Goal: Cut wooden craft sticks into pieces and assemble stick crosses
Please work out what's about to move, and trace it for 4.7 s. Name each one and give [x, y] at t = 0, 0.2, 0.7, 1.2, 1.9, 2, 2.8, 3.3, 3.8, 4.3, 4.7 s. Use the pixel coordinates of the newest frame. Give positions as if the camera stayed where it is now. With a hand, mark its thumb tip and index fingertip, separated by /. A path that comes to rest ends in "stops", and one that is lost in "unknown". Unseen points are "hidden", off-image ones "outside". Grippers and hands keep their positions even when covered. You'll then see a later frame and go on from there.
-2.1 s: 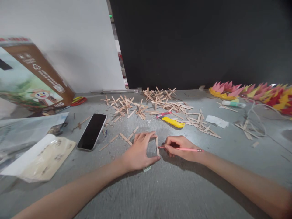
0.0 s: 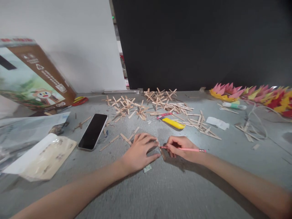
pink pencil: [182, 149] [183, 149] [184, 148] [183, 148] [187, 144] [187, 146] [185, 150] [186, 152] stops
left hand: [165, 158]/[165, 148] [165, 157]/[165, 148] [164, 157]/[165, 148] [164, 157]/[165, 148] [161, 149]/[163, 149] stops
right hand: [170, 148]/[174, 152] [170, 148]/[175, 153] [170, 148]/[175, 152] [170, 148]/[175, 152] [172, 143]/[171, 145] [171, 146]/[172, 147] [169, 151]/[173, 153] [169, 152]/[173, 154] stops

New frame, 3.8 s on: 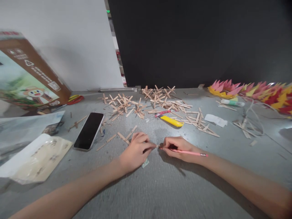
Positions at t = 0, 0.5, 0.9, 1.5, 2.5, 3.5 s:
pink pencil: [183, 151] [184, 152] [184, 151] [194, 138] [185, 135] [172, 151]
left hand: [157, 148]/[162, 150] [158, 148]/[162, 150] [158, 148]/[162, 150] [148, 135]/[152, 135] [145, 137]/[146, 133] [156, 147]/[157, 144]
right hand: [168, 152]/[172, 154] [168, 151]/[172, 153] [168, 152]/[173, 153] [178, 133]/[182, 138] [173, 134]/[176, 137] [170, 143]/[165, 139]

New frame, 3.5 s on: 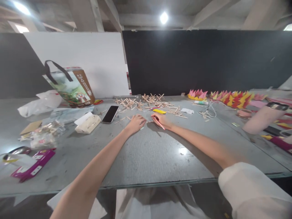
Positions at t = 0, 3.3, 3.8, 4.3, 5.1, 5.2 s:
pink pencil: [159, 123] [160, 125] [160, 125] [160, 125] [165, 132] [166, 133]
wooden craft stick: [149, 122] [150, 121] [151, 122] [157, 125] [160, 124] [160, 125]
left hand: [150, 123]/[151, 123] [147, 122]/[149, 124] [152, 125]/[152, 127] [156, 127]/[156, 130] [159, 127]/[160, 128] [159, 127]/[160, 128]

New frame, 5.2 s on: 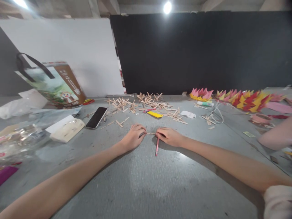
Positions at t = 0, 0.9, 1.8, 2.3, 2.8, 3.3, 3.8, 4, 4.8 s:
pink pencil: [157, 144] [168, 143] stops
wooden craft stick: [151, 134] [152, 134] [152, 135] [153, 135] [155, 140] stops
yellow utility knife: [155, 114] [155, 114] [155, 112] [162, 110] [160, 123] stops
left hand: [151, 135]/[152, 136] [150, 135]/[152, 136] [150, 134]/[152, 135] [153, 138]/[153, 141] [155, 143]/[158, 145] stops
right hand: [160, 136]/[164, 140] [164, 128]/[169, 134] [164, 112]/[163, 112] [168, 96]/[168, 103] [158, 109]/[165, 119] stops

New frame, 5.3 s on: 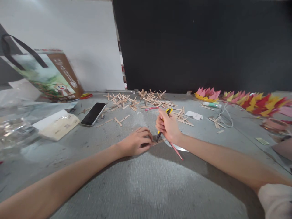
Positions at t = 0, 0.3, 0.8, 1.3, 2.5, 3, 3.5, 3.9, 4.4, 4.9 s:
wooden craft stick: [156, 143] [156, 143] [156, 143] [156, 143] [156, 143] [156, 143] [166, 143] stops
yellow utility knife: [163, 125] [164, 125] [164, 126] [163, 128] [164, 126] [161, 126] [162, 126] [170, 126] [177, 128] [171, 134]
left hand: [157, 147]/[159, 149] [157, 147]/[160, 148] [157, 145]/[159, 146] [155, 138]/[156, 140] stops
right hand: [163, 110]/[168, 121] [162, 112]/[168, 123] [163, 116]/[170, 126] [162, 116]/[167, 125] [164, 115]/[167, 123] [165, 115]/[162, 124] [161, 128]/[159, 119] [174, 120]/[177, 116] [183, 129]/[185, 127] [178, 136]/[174, 140]

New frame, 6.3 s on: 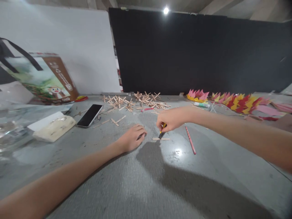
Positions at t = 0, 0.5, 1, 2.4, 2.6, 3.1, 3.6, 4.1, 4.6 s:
wooden craft stick: [161, 139] [161, 139] [161, 139] [150, 127] [149, 127] [150, 129] [148, 130] stops
yellow utility knife: [163, 129] [167, 129] [166, 130] [167, 134] [166, 136] [167, 135] [164, 136] [162, 134] [162, 134]
left hand: [149, 136]/[152, 138] [150, 136]/[152, 137] [146, 132]/[151, 129] [155, 137]/[158, 128] [156, 137]/[156, 125] [156, 137]/[156, 124] [155, 137]/[154, 123] stops
right hand: [170, 132]/[168, 135] [173, 132]/[171, 135] [172, 133]/[171, 137] [173, 137]/[166, 135] [171, 139]/[164, 135] [172, 138]/[165, 135] [169, 140]/[163, 136] [167, 138]/[161, 135] [167, 138]/[161, 136]

